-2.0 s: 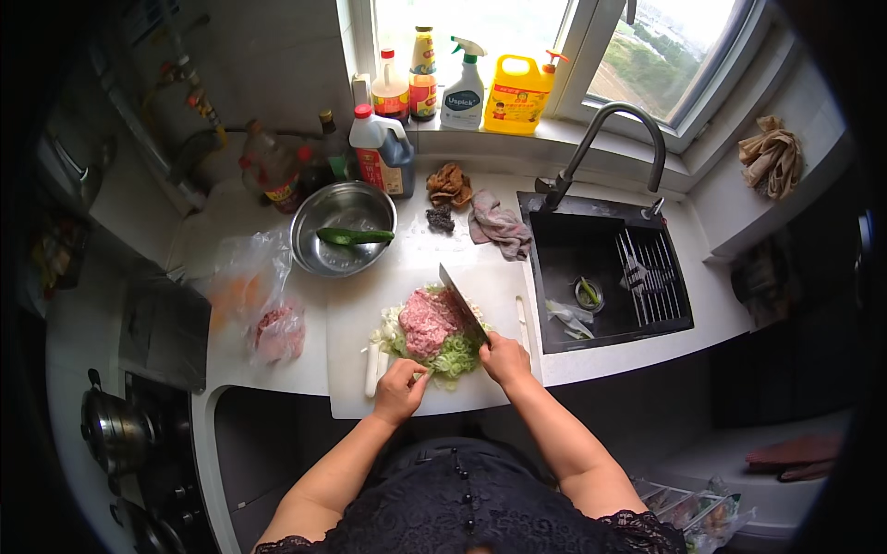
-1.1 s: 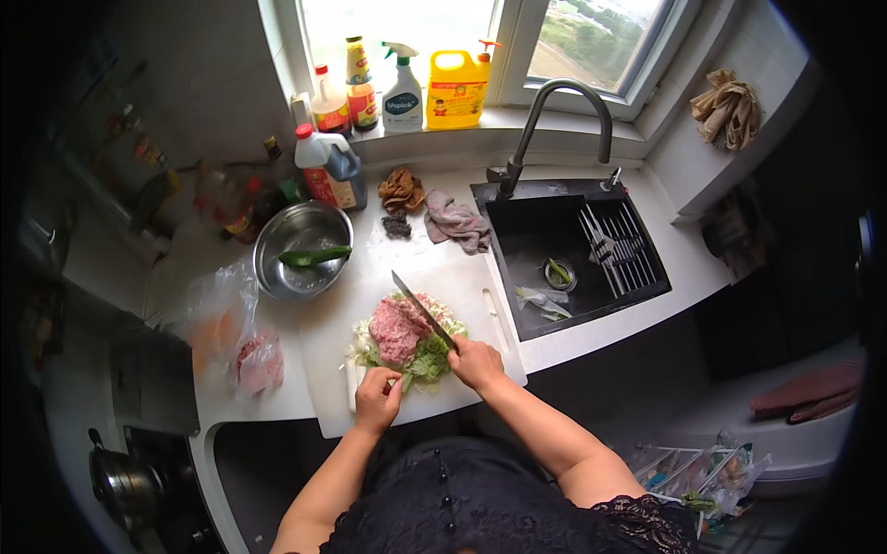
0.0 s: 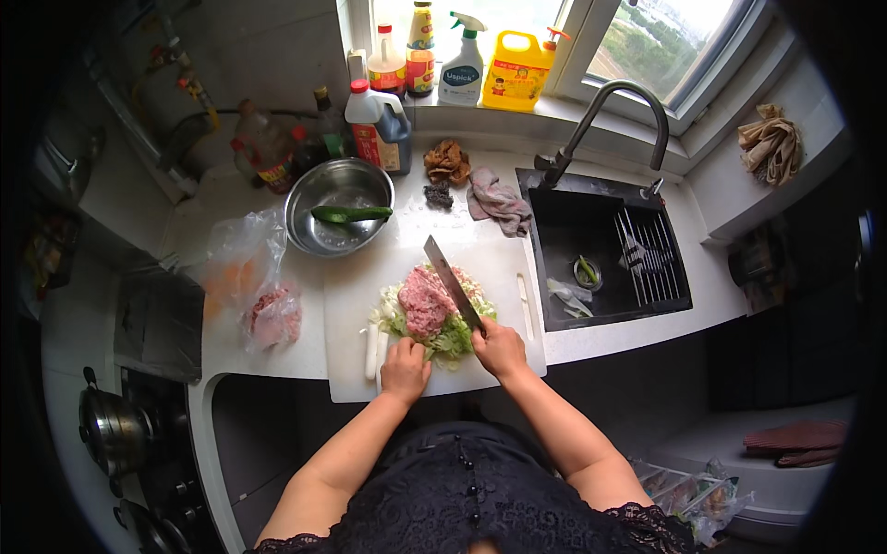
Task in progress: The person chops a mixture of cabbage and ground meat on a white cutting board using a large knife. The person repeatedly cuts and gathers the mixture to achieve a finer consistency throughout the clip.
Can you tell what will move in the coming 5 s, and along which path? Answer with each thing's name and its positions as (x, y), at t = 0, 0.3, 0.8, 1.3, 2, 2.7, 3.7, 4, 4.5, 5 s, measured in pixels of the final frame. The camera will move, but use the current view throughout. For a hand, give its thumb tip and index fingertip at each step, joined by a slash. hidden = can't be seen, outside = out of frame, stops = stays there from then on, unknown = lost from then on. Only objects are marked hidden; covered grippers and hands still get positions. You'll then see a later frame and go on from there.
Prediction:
large steel cleaver: (455, 285) (452, 286) (450, 291) (456, 284) (468, 285) (450, 289) (443, 289) (446, 289) (446, 292) (485, 271)
left hand: (428, 365)/(422, 353) (425, 366)/(419, 354) (452, 368)/(449, 367) (452, 366)/(449, 367) (446, 360)/(444, 363) (444, 360)/(443, 364) (446, 363)/(442, 364) (443, 361)/(441, 361) (440, 362)/(437, 361) (428, 353)/(424, 352)
right hand: (477, 331)/(476, 325) (473, 330)/(474, 323) (473, 332)/(474, 325) (479, 330)/(479, 323) (490, 327)/(489, 320) (476, 333)/(474, 325) (468, 332)/(468, 326) (471, 331)/(472, 326) (472, 335)/(473, 330) (508, 312)/(509, 310)

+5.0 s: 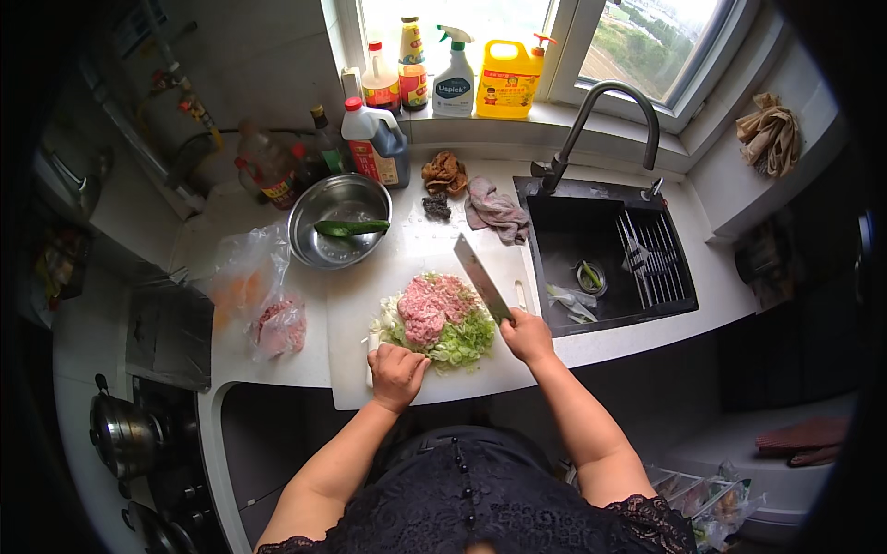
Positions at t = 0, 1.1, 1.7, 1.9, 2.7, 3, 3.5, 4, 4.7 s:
large steel cleaver: (482, 280) (488, 316) (451, 282) (443, 289) (441, 289) (444, 291) (426, 297) (439, 299) (442, 291)
left hand: (426, 361)/(422, 360) (458, 350)/(463, 346) (432, 317)/(430, 310) (419, 324)/(422, 314) (401, 337)/(400, 331) (403, 338)/(404, 332) (409, 341)/(408, 336) stops
right hand: (506, 319)/(508, 318) (494, 361)/(494, 370) (481, 323)/(481, 321) (474, 331)/(472, 324) (470, 333)/(471, 326) (472, 333)/(473, 326) (461, 338)/(461, 332) (467, 334)/(467, 327) (471, 332)/(471, 326)

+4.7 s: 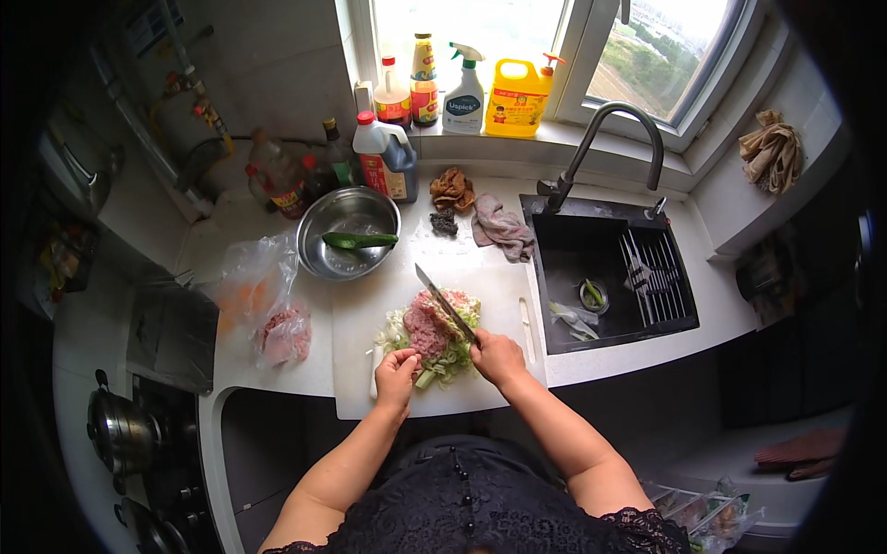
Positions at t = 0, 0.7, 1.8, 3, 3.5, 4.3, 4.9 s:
large steel cleaver: (448, 306) (447, 308) (454, 303) (454, 311) (463, 306) (454, 297) (456, 275)
left hand: (414, 356)/(414, 351) (422, 361)/(420, 356) (424, 377)/(419, 372) (426, 387)/(419, 379) (428, 388)/(416, 378) (429, 380)/(413, 359) (408, 358)/(396, 353)
right hand: (474, 347)/(475, 341) (474, 348)/(473, 340) (483, 343)/(478, 331) (482, 346)/(478, 334) (488, 345)/(484, 333) (480, 337)/(479, 330) (498, 305)/(490, 295)

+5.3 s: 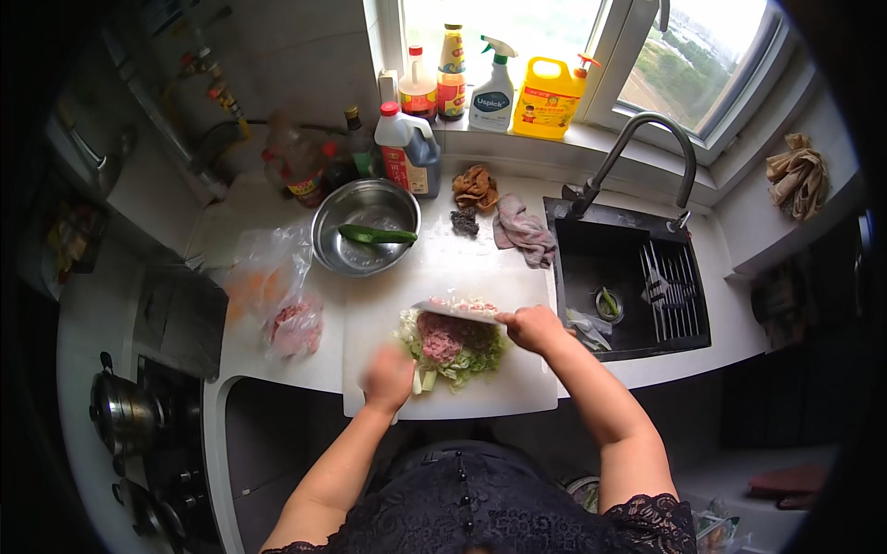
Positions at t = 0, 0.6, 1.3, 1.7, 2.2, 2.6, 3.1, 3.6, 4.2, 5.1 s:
large steel cleaver: (459, 312) (459, 321) (470, 310) (478, 316) (482, 315) (492, 309) (468, 325) (439, 317) (438, 319) (461, 311)
left hand: (411, 362)/(402, 357) (432, 374)/(422, 373) (438, 384)/(424, 374) stops
right hand: (512, 326)/(500, 320) (489, 360)/(483, 347) (494, 355)/(491, 343) (503, 355)/(499, 344) (507, 352)/(505, 345) (513, 351)/(512, 343) (493, 363)/(490, 353) (475, 361)/(469, 346) (477, 363)/(471, 347) (490, 358)/(485, 344)

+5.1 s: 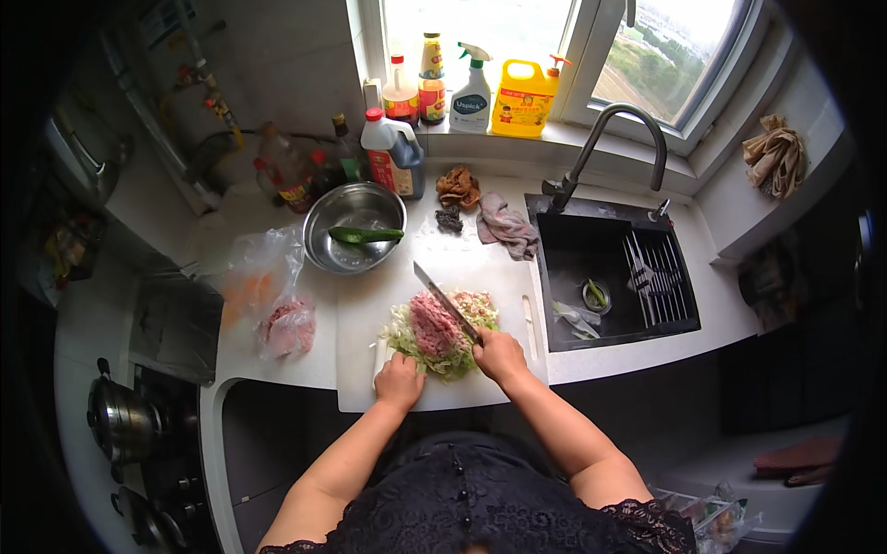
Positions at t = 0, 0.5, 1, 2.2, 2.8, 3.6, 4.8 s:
large steel cleaver: (449, 303) (459, 309) (453, 320) (473, 312) (457, 322) (439, 316) (452, 317)
right hand: (479, 347)/(474, 335) (487, 347)/(482, 337) (481, 356)/(477, 345) (500, 349)/(497, 341) (485, 361)/(481, 349) (466, 358)/(463, 347) (481, 357)/(479, 346)

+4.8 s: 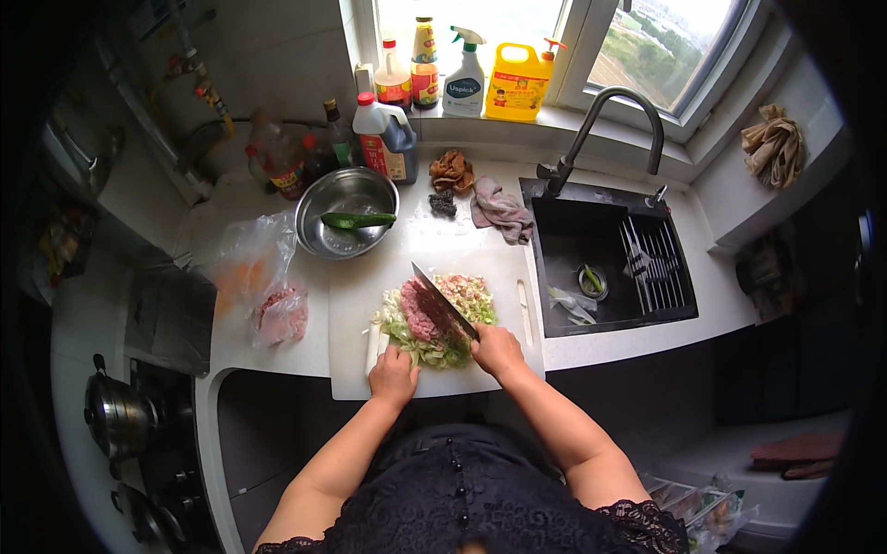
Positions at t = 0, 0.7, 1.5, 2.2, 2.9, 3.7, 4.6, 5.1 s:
large steel cleaver: (445, 302) (457, 306) (472, 342) (446, 307) (426, 301) (441, 301) stops
left hand: (418, 370)/(408, 363) (414, 370)/(404, 364) (414, 378)/(411, 381) (413, 361)/(408, 363) (423, 362)/(413, 358) (426, 357)/(420, 350) (416, 356)/(414, 355) (413, 361)/(414, 362)
right hand: (475, 342)/(473, 332) (509, 338)/(497, 326) (519, 323)/(502, 319) (493, 332)/(483, 325) (461, 336)/(455, 325) (473, 335)/(469, 326) (463, 339)/(460, 331) (465, 339)/(462, 331)

